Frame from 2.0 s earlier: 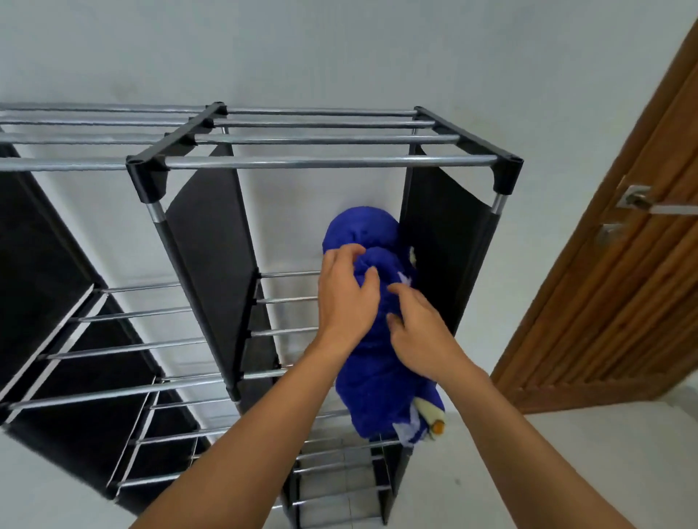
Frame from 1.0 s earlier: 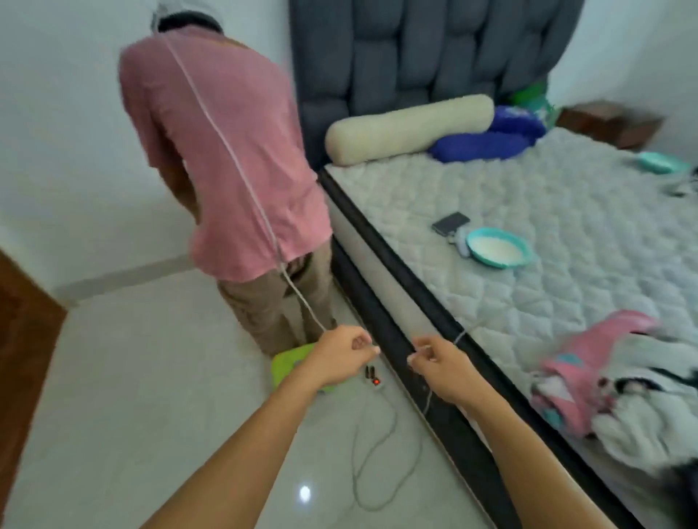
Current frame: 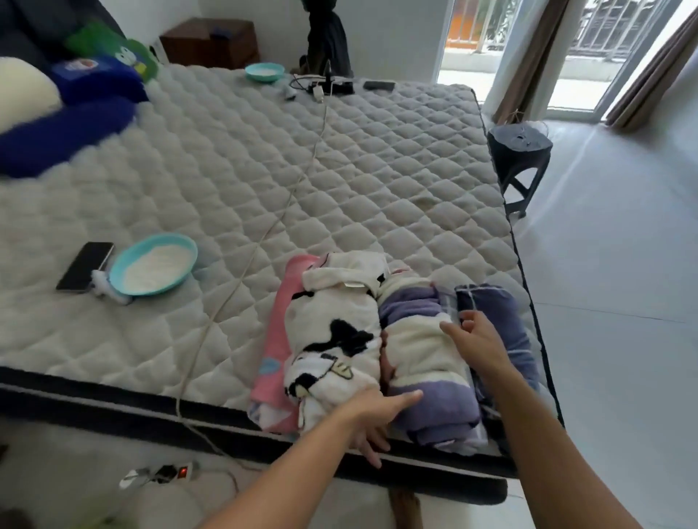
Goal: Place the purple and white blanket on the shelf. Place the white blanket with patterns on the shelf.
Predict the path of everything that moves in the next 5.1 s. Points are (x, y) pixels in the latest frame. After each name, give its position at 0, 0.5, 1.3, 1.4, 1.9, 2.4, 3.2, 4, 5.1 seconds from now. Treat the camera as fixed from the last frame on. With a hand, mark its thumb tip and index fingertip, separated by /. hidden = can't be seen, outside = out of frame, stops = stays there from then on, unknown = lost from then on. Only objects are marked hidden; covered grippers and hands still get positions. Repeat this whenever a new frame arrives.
purple and white striped rolled blanket: (425, 354) (426, 352) (335, 329) (219, 414) hidden hidden hidden hidden hidden
left hand: (422, 391)/(391, 405) (431, 368)/(413, 386) (344, 396)/(307, 369) (234, 498)/(198, 461) unknown
right hand: (439, 324)/(455, 316) (407, 301)/(429, 292) (323, 259)/(339, 227) (195, 331)/(222, 281) unknown

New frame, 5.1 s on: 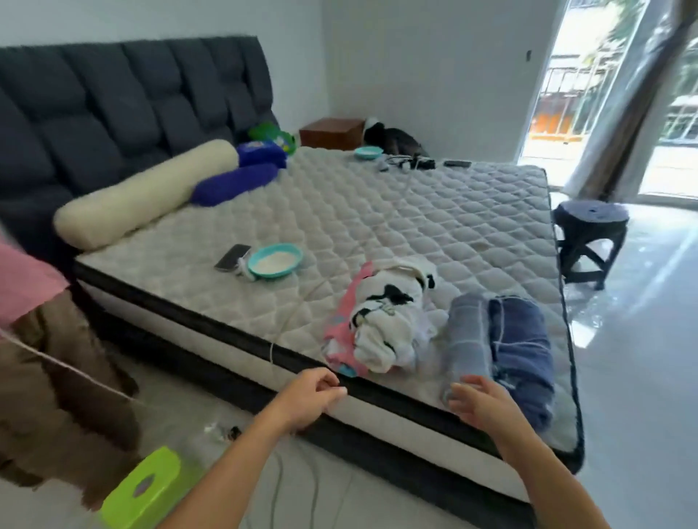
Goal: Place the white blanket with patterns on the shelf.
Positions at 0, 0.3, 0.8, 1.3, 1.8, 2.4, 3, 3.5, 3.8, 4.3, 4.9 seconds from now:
white rolled blanket with black cartoon pattern: (389, 314) (389, 314) (398, 314) (395, 316) (385, 279) outside hidden hidden hidden hidden hidden
left hand: (346, 392)/(340, 393) (391, 326)/(371, 323) (382, 294)/(386, 319) (377, 290)/(375, 317) (369, 292)/(359, 294) outside unknown
right hand: (450, 390)/(452, 385) (478, 346)/(478, 344) (393, 257)/(420, 259) (390, 269)/(411, 269) (386, 240)/(399, 232) outside unknown

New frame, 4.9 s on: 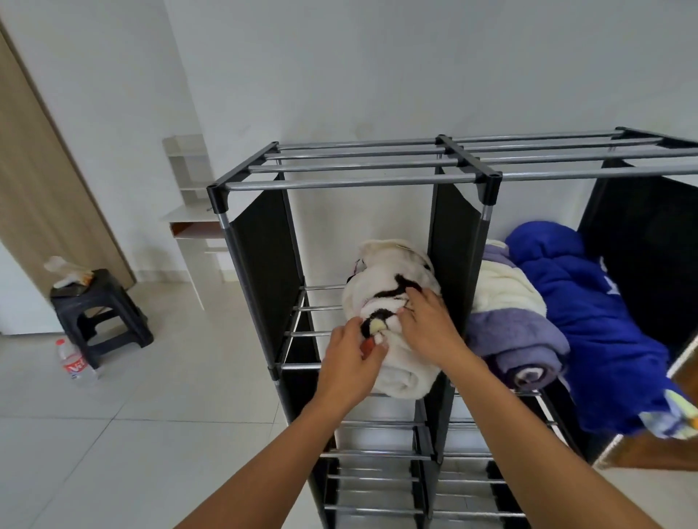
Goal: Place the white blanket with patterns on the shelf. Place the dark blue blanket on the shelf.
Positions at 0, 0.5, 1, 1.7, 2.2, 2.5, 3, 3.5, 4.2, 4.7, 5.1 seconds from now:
white rolled blanket with black cartoon pattern: (390, 316) (356, 390) stops
dark blue checked rolled blanket: hidden hidden hidden hidden hidden hidden hidden hidden outside (304, 318) (293, 293)
left hand: (386, 338)/(373, 317) outside unknown
right hand: (402, 307)/(407, 285) outside unknown

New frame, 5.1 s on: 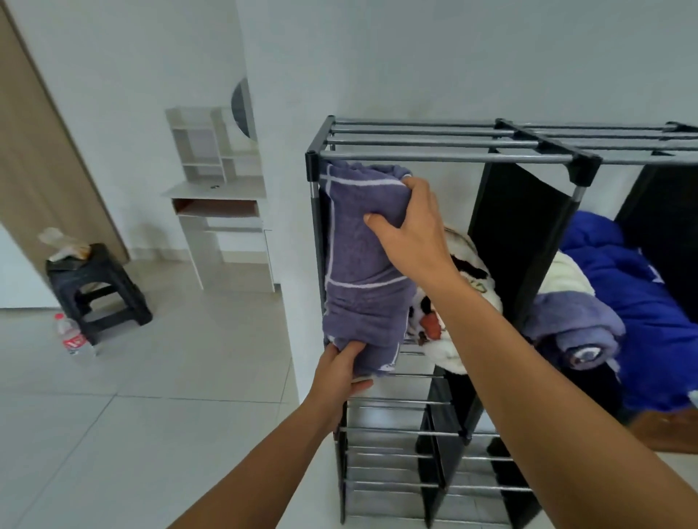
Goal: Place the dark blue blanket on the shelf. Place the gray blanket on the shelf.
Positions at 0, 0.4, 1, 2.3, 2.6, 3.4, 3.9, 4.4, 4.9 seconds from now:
dark blue checked rolled blanket: (365, 267) (368, 278) (363, 286) hidden hidden hidden hidden hidden (374, 293)
right hand: (370, 210)/(400, 178) (373, 235)/(402, 197) (362, 286)/(370, 264) unknown

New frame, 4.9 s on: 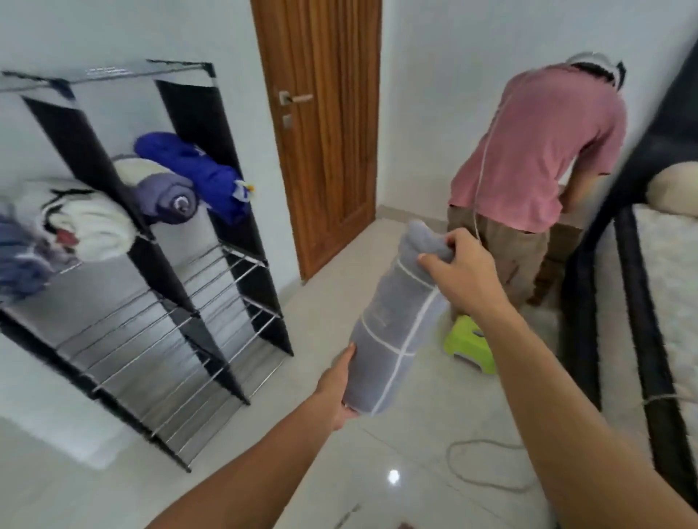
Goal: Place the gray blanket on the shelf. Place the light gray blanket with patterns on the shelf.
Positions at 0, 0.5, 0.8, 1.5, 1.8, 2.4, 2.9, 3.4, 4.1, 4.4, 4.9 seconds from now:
gray checked rolled blanket: (398, 319) (239, 259) (228, 266) (219, 262) (220, 252) (219, 242) (234, 237) hidden hidden hidden hidden
left hand: (357, 344)/(361, 361) (226, 291)/(243, 308) (222, 291)/(240, 309) (224, 277)/(215, 295) (241, 273)/(231, 275) (248, 263)/(232, 261) (301, 257)/(300, 261) (445, 315)/(443, 314) outside outside outside
right hand: (422, 254)/(439, 256) (223, 214)/(232, 206) (215, 237)/(217, 228) unknown

